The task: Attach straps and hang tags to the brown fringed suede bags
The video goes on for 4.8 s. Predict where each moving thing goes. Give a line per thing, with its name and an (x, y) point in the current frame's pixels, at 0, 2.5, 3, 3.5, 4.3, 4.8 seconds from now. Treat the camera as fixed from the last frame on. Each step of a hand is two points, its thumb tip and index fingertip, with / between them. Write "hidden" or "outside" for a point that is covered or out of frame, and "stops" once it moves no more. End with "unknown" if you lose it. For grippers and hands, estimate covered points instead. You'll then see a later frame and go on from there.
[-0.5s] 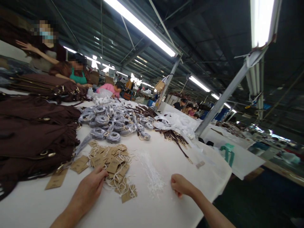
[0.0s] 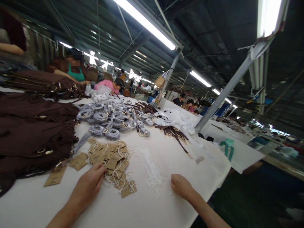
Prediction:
brown fringed suede bag: (29, 141) outside outside outside outside outside
right hand: (169, 183)/(172, 185) (34, 145)/(39, 145) (14, 136)/(10, 142) (63, 170)/(49, 182) unknown

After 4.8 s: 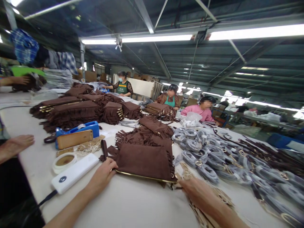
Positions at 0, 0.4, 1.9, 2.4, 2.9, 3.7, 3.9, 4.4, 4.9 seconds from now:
brown fringed suede bag: (144, 162) (145, 162) hidden (136, 168) stops
coiled strap in plastic wrap: hidden hidden (211, 155) (180, 189) (153, 209) (158, 216) (150, 203) (147, 201) (151, 202)
thin plastic tag fastener: hidden hidden hidden hidden hidden (164, 156) (167, 165) (158, 175) (157, 174)
left hand: (115, 171)/(117, 172) (128, 161)/(129, 164) unknown
right hand: (184, 188)/(181, 193) (167, 182)/(167, 180) (210, 160)/(212, 158) (188, 211)/(186, 199) (170, 194)/(173, 220) (164, 164)/(164, 174) (170, 169)/(173, 184) (161, 178)/(163, 192) (157, 175)/(157, 186)

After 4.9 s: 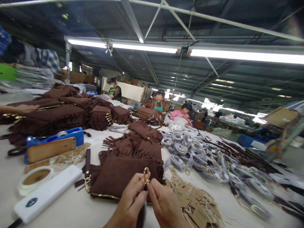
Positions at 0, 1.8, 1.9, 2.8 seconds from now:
brown fringed suede bag: (125, 177) (132, 179) (134, 180) (139, 176)
coiled strap in plastic wrap: (141, 214) outside stops
left hand: (147, 190)/(154, 185) (120, 194)/(127, 191) (121, 183)/(124, 188) (131, 161)/(132, 166)

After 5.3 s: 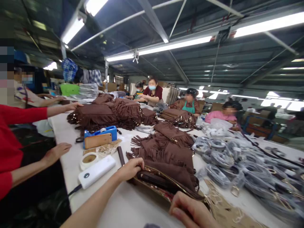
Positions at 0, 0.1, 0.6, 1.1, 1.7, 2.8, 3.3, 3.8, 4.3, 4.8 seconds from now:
coiled strap in plastic wrap: (152, 226) (152, 226) (148, 207) (144, 206) (146, 205) (140, 208) (138, 207) (140, 206) (139, 200) (139, 202)
thin plastic tag fastener: hidden hidden hidden (153, 168) (155, 171) hidden hidden hidden (159, 170) (156, 170)
left hand: (137, 170)/(142, 169) (138, 169)/(142, 169) (138, 170)/(142, 170) (140, 183)/(150, 175) (149, 173)/(148, 179) (148, 175)/(154, 171) (153, 171)/(154, 178) (160, 185)/(161, 194) (158, 173)/(157, 182) (157, 173)/(158, 181)

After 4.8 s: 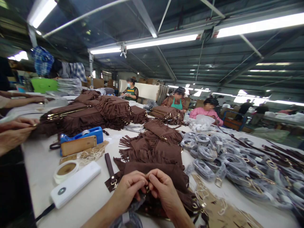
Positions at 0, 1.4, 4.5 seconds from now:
left hand: (148, 181)/(148, 189) (141, 185)/(147, 173) (133, 197)/(137, 206)
right hand: (149, 173)/(147, 180) (146, 181)/(145, 194) (160, 214)/(154, 206)

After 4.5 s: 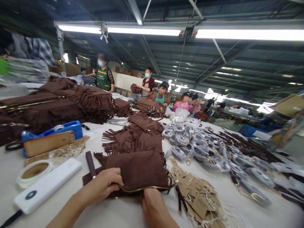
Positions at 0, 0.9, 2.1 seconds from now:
brown fringed suede bag: (134, 171) (136, 174) (140, 183)
left hand: (118, 187)/(122, 193) (150, 198)/(153, 195) (154, 209)/(148, 216)
right hand: (143, 196)/(138, 190) (183, 204)/(174, 200) (178, 212)/(173, 214)

